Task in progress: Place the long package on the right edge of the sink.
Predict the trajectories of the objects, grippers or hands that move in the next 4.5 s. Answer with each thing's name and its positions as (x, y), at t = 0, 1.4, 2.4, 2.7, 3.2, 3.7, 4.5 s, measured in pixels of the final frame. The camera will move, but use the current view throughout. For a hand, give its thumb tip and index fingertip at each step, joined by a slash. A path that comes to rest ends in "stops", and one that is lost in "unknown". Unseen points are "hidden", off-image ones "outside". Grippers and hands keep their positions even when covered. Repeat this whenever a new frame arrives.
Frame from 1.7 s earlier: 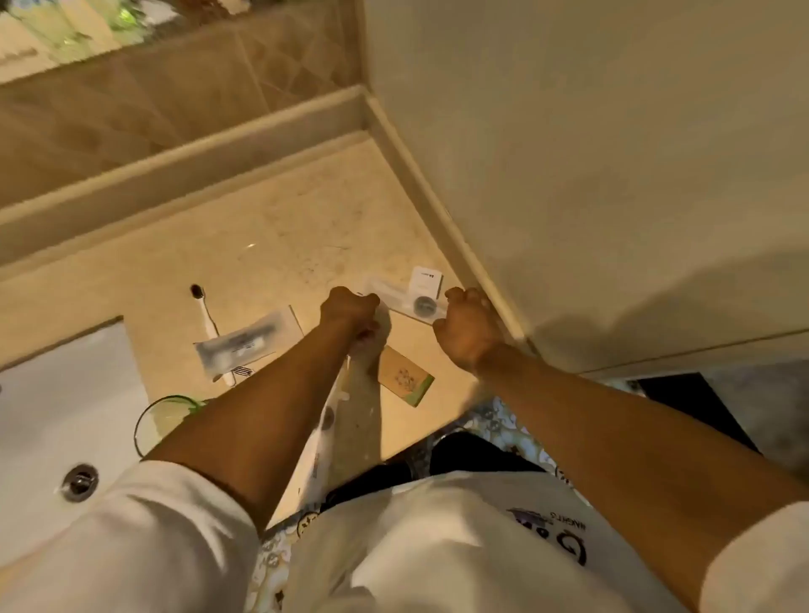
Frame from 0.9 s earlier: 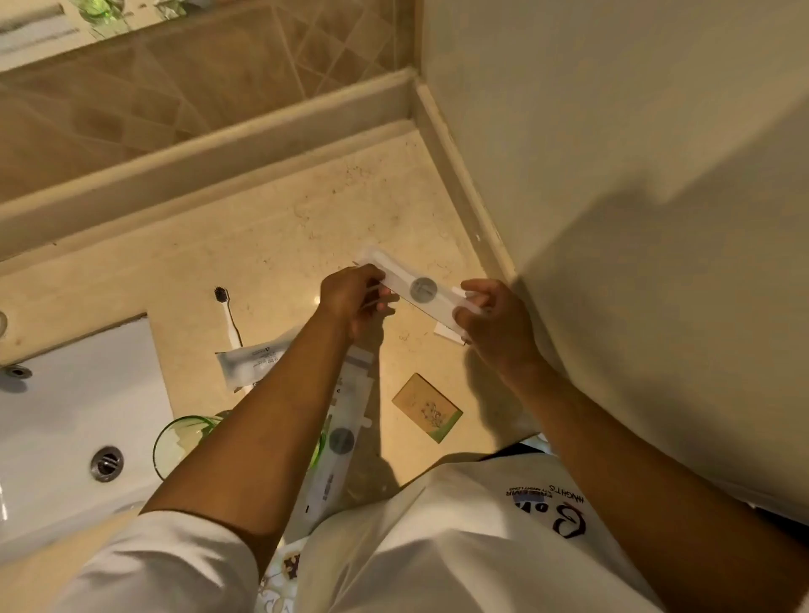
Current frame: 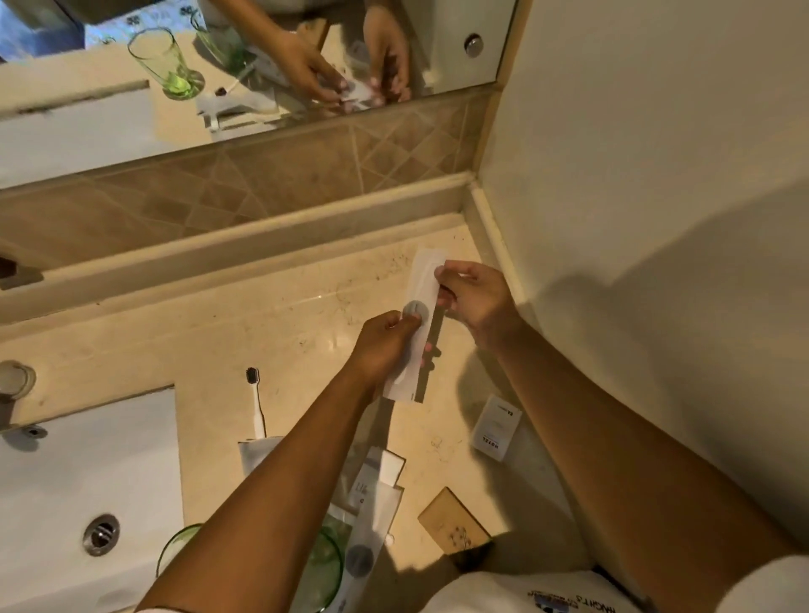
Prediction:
long white package with grey circle: (416, 324) (470, 277) stops
left hand: (416, 311)/(421, 330) (455, 274)/(457, 252) (461, 277)/(466, 250) (461, 277)/(464, 248) (438, 349)/(432, 333) (411, 523)/(412, 519) outside
right hand: (441, 275)/(439, 276) (464, 341)/(474, 326) (446, 342)/(474, 317) (448, 341)/(475, 314) (444, 410)/(451, 380) (438, 516)/(437, 535) (364, 611)/outside

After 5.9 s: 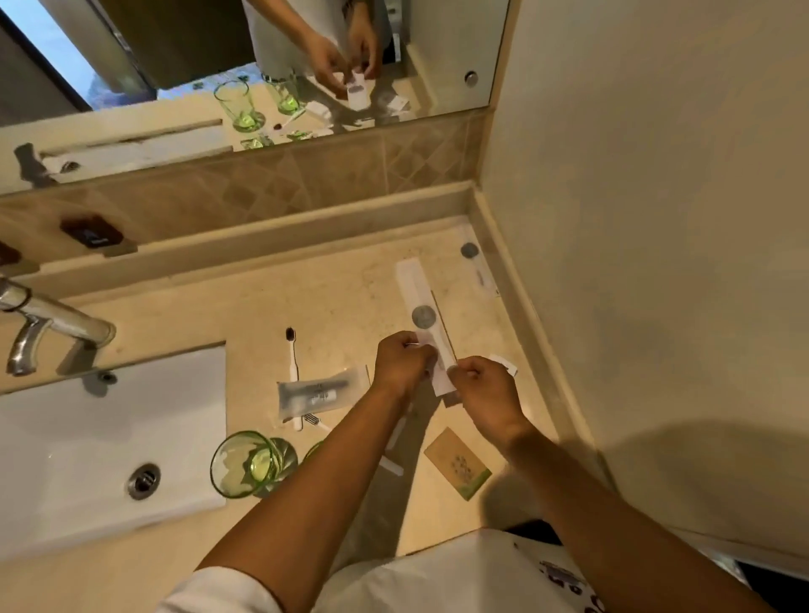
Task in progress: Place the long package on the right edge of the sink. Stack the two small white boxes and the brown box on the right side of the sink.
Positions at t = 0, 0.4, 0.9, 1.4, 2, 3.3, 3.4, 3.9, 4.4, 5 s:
long white package with grey circle: (427, 327) (428, 292) (437, 273) (438, 274) (448, 271) stops
small white box with grey stripe: (392, 416) (392, 416) (392, 416) (392, 416) (392, 416) (392, 416) (392, 416) (395, 418) (396, 341) (394, 244)
left hand: (427, 361)/(433, 353) (422, 309)/(422, 304) (431, 280)/(425, 272) (440, 274)/(436, 247) (449, 267)/(442, 243) (407, 315)/(404, 312) (398, 334)/(395, 332) (382, 409)/(381, 395) (386, 355)/(388, 337) (386, 259)/(388, 243)
right hand: (453, 367)/(449, 372) (449, 316)/(449, 334) (458, 299)/(458, 304) (437, 304)/(447, 284) (439, 309)/(452, 286) (445, 333)/(438, 326) (436, 358)/(429, 352) (411, 421)/(413, 402) (410, 339)/(410, 330) (406, 258)/(401, 239)

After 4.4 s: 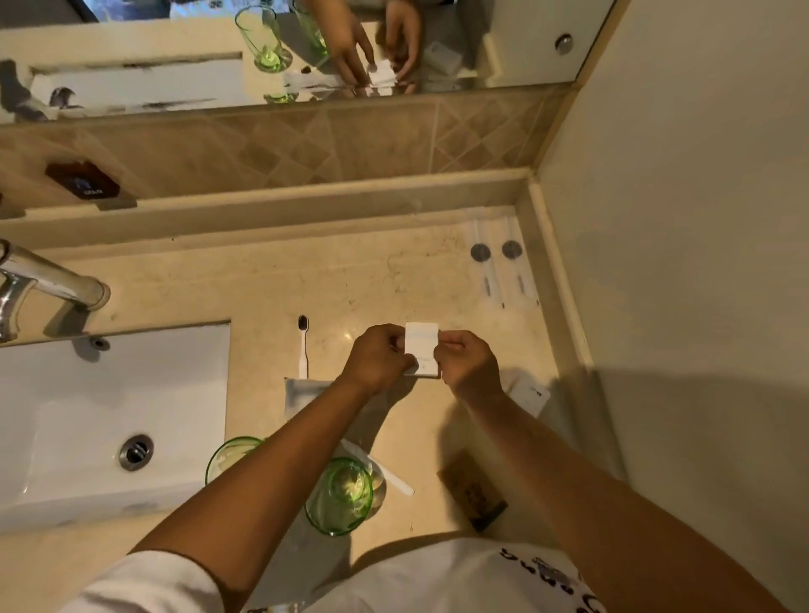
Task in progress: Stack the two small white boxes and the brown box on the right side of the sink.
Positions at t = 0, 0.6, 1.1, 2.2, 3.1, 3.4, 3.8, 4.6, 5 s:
small white box with grey stripe: (421, 348) (428, 232) stops
small white box with black text: (528, 396) (528, 396) (528, 396) (525, 399) (421, 288) (393, 263) (398, 259) (398, 232) (400, 230)
left hand: (410, 364)/(413, 342) (418, 249)/(423, 230) (425, 243)/(425, 220) (504, 376)/(498, 358) (413, 313)/(422, 287) (398, 279)/(399, 247) (393, 283)/(387, 242) (393, 252)/(398, 238) (398, 250)/(401, 236)
right hand: (437, 349)/(438, 336) (440, 250)/(436, 226) (433, 246)/(438, 219) (515, 405)/(547, 382) (425, 310)/(432, 282) (403, 281)/(406, 255) (422, 267)/(421, 245) (432, 246)/(434, 225) (429, 247)/(432, 226)

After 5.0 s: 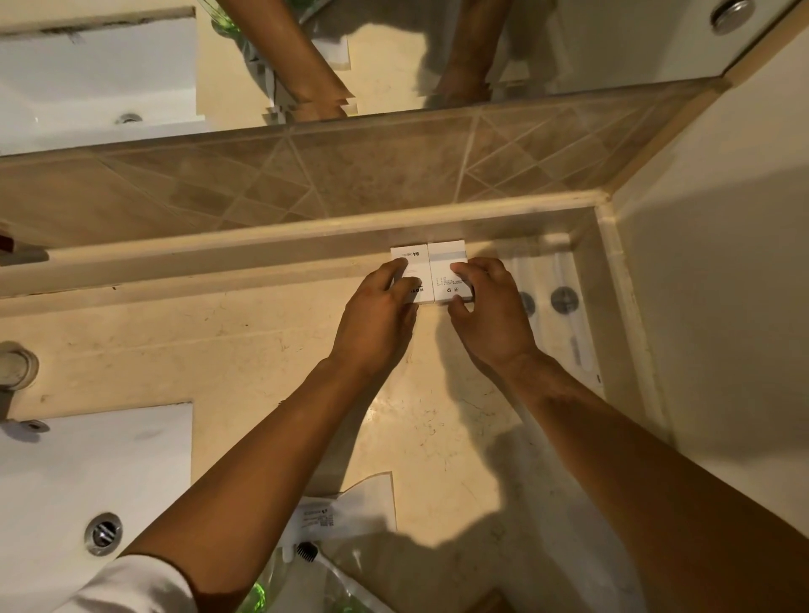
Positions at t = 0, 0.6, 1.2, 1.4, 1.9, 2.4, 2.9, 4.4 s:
small white box with grey stripe: (449, 270) (449, 269) (449, 290) stops
small white box with black text: (411, 273) (411, 273) (412, 277) (410, 296) stops
brown box with green edge: (488, 604) (488, 604) (488, 604) (488, 604) (488, 604) (488, 604) (499, 603) (430, 271)
left hand: (408, 308)/(413, 285) (409, 308)/(412, 285) (422, 333)/(411, 288) (396, 367)/(386, 334) (317, 520)/(318, 492) (285, 564)/(293, 528) outside/(464, 592) (413, 296)/(395, 243)
right hand: (451, 298)/(455, 267) (453, 296)/(457, 263) (465, 322)/(480, 281) (463, 392)/(467, 351) (398, 536)/(391, 494) (401, 570)/(392, 533) outside (449, 290)/(455, 255)

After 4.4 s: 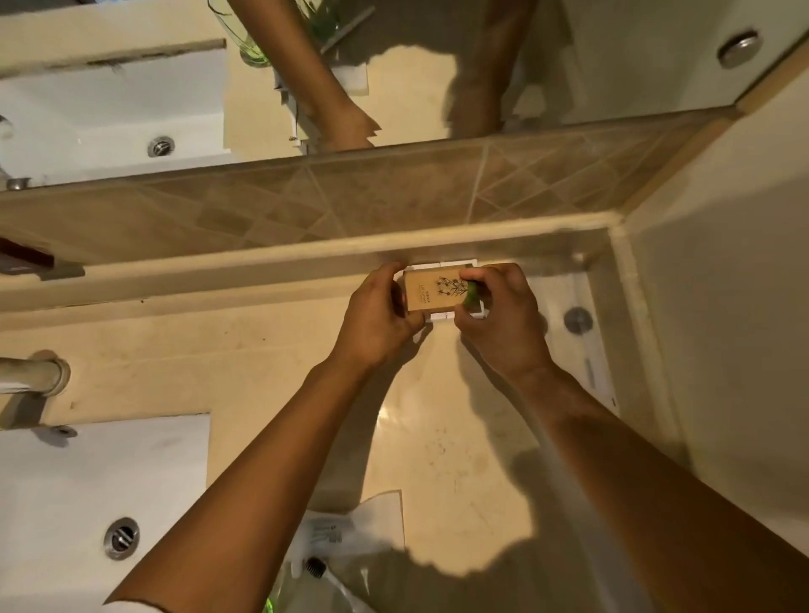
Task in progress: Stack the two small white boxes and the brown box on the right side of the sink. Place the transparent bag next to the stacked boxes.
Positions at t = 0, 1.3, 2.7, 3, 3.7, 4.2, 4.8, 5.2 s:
transparent plastic bag: (349, 530) (349, 530) (357, 454) (362, 393) (376, 330) (375, 328) (374, 320) (375, 319)
left hand: (425, 314)/(408, 262) (394, 353)/(388, 336) (334, 457)/(314, 406) (347, 412)/(351, 409) (364, 327)/(359, 333) (365, 346)/(355, 303) stops
right hand: (461, 309)/(467, 275) (460, 346)/(468, 322) (376, 473)/(382, 485) (368, 414)/(373, 416) (379, 351)/(383, 356) (389, 358)/(404, 328) (384, 351)/(390, 315) (377, 347)/(388, 314)

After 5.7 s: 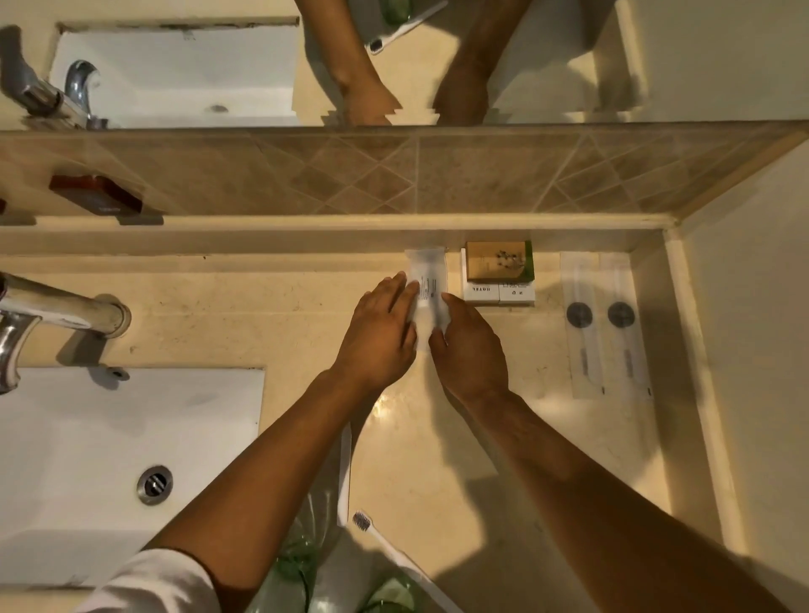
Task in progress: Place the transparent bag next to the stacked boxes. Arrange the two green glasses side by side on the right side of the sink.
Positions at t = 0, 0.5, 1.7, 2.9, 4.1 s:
green drinking glass: (389, 598) (389, 598) (396, 589) (358, 357) (362, 259)
left hand: (411, 324)/(410, 283) (392, 441)/(392, 399) outside (341, 413)/(321, 342) (351, 294)/(352, 266)
right hand: (435, 325)/(447, 296) (446, 471)/(426, 440) outside/(420, 602) (352, 422)/(357, 355) (355, 292)/(367, 264)

